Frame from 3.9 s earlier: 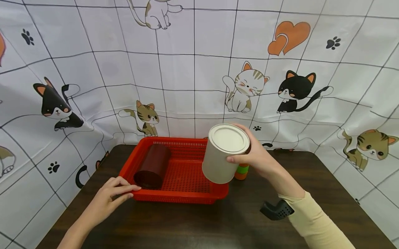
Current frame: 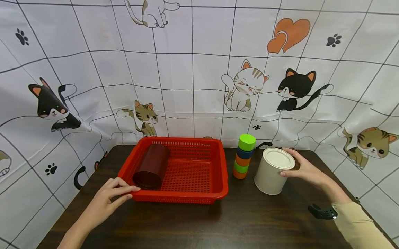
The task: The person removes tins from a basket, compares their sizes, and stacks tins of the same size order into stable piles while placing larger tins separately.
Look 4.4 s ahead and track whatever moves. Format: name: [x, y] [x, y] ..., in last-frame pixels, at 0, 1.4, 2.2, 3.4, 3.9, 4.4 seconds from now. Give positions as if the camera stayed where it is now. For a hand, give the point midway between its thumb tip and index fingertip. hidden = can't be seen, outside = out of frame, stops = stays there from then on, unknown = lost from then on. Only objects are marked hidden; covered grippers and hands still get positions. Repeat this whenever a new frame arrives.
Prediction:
left hand: [134, 193] [126, 193] stops
right hand: [278, 159] [194, 126] [149, 167] [148, 178] stops

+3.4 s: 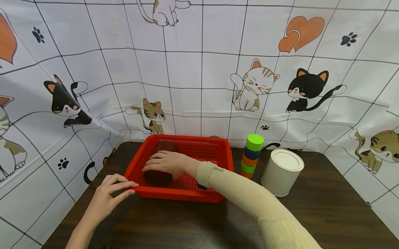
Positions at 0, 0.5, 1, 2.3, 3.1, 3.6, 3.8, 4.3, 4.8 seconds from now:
dark maroon tin: [161, 165] [162, 165] [164, 164] [168, 166] [168, 155] [181, 143] [189, 140] [220, 142] [257, 152]
right hand: [155, 176] [154, 176] [156, 175] [158, 176] [164, 155] [178, 135] [187, 131] [219, 129] [260, 139]

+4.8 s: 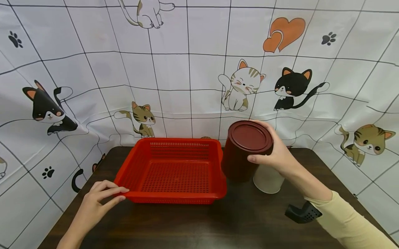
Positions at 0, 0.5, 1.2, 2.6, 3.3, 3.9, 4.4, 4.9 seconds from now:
dark maroon tin: [246, 151] [292, 149] [328, 146] [311, 167] [306, 171] [304, 172] [304, 171] hidden
right hand: [248, 138] [297, 135] [336, 134] [313, 153] [309, 159] stops

